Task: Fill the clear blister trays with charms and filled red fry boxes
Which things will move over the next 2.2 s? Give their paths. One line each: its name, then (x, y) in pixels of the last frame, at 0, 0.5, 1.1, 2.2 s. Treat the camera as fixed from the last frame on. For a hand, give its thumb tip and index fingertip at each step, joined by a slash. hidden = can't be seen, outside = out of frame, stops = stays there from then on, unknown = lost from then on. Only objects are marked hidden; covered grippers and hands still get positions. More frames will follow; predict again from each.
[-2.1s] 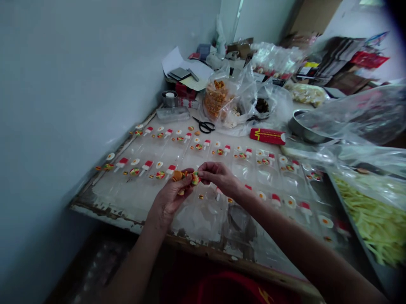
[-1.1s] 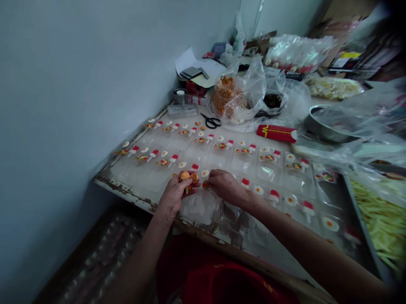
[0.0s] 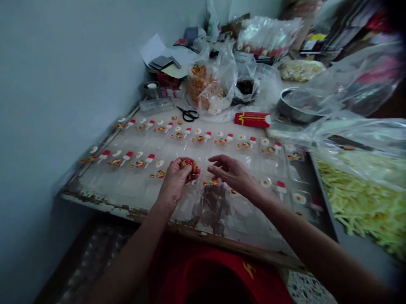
handful of round pizza charms: (190, 168) (229, 179) (255, 178) hidden
left hand: (196, 165)/(192, 162) (234, 170)/(234, 169) (274, 182)/(262, 176) (304, 186)/(302, 185)
right hand: (208, 169)/(208, 164) (252, 183)/(248, 181) (270, 178)/(264, 177) (327, 204)/(325, 206)

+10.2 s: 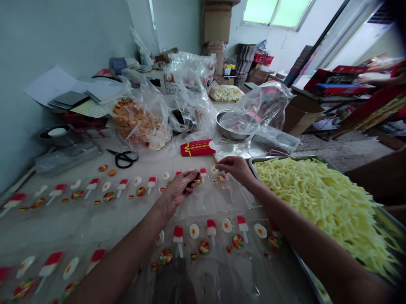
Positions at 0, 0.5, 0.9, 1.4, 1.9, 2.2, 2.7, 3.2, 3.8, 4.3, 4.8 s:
handful of small dark brown charms: (192, 180) (178, 182) (166, 188) (162, 203) (143, 193) (140, 200) (107, 207) (107, 215) (67, 220) (65, 230) (26, 229)
left hand: (199, 172)/(198, 175) (181, 171)/(186, 174) (167, 179)/(175, 176) (168, 194)/(170, 193) (145, 184)/(150, 180) (146, 189)/(148, 185) (108, 196)/(113, 191) (111, 201)/(115, 197) (62, 206)/(73, 201) (68, 218)/(69, 211) (13, 219)/(26, 210)
right hand: (214, 168)/(215, 166) (201, 174)/(200, 172) (188, 174)/(192, 171) (175, 196)/(171, 192) (172, 172)/(163, 172) (152, 197)/(147, 198) (141, 184)/(145, 183) (119, 205)/(120, 202) (117, 185)/(111, 190) (81, 225)/(77, 225) (81, 188)/(86, 186)

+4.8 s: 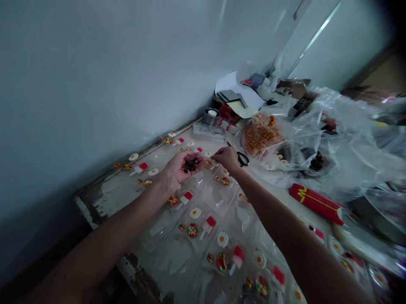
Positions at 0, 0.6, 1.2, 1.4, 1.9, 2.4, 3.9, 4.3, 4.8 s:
handful of small dark brown charms: (192, 164) (192, 174) (173, 160) (174, 162) (162, 158) (155, 163) (130, 221) (125, 210) (137, 213)
left hand: (192, 154)/(199, 153) (194, 161)/(199, 164) (170, 147)/(180, 150) (170, 148)/(181, 152) (160, 145)/(169, 147) (146, 146)/(160, 149) (125, 199)/(143, 197) (115, 187)/(140, 185) (128, 188)/(150, 191)
right hand: (211, 157)/(214, 158) (201, 172)/(197, 169) (191, 144)/(196, 146) (182, 145)/(185, 148) (180, 138)/(177, 136) (174, 139)/(170, 137) (134, 213)/(130, 209) (162, 181)/(157, 182) (144, 198)/(137, 198)

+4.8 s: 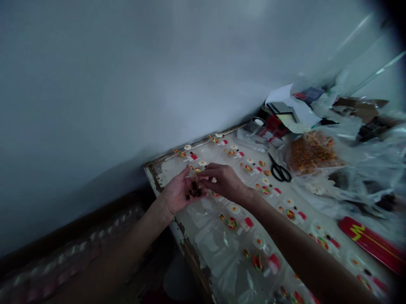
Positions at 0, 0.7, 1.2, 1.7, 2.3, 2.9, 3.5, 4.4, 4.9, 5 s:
handful of small dark brown charms: (194, 190) (201, 185) (212, 190) (218, 190) (232, 200) (234, 199) (274, 245) (302, 272) (332, 303) (324, 294)
left hand: (190, 168)/(207, 176) (201, 165)/(214, 170) (214, 170)/(225, 177) (219, 168)/(231, 175) (235, 177)/(247, 188) (241, 183)/(250, 188) (287, 221)/(297, 234) (319, 252)/(329, 263) (353, 285)/outside (348, 281)/(359, 294)
right hand: (203, 179)/(197, 178) (229, 189)/(224, 188) (222, 197)/(215, 196) (250, 216)/(246, 214) (255, 207)/(249, 199) (283, 255)/(277, 249) (301, 265)/(289, 252) (335, 303)/(317, 291) outside outside

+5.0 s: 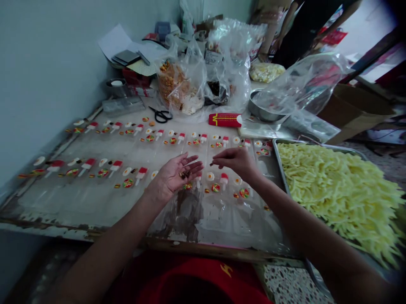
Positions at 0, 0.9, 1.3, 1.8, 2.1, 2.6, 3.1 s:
handful of small dark brown charms: (185, 173) (193, 174) (200, 175) (213, 173) (215, 172) (232, 170) (273, 174)
left hand: (189, 156)/(198, 157) (200, 156)/(207, 156) (203, 154)/(213, 157) (219, 158)/(225, 159) (219, 157)/(224, 161) (232, 157)/(242, 160) (276, 163)/(283, 163)
right hand: (212, 163)/(211, 162) (219, 179)/(218, 179) (218, 173)/(216, 171) (253, 172)/(253, 169) (253, 181)/(248, 182) (253, 175)/(247, 169) (289, 178)/(285, 174)

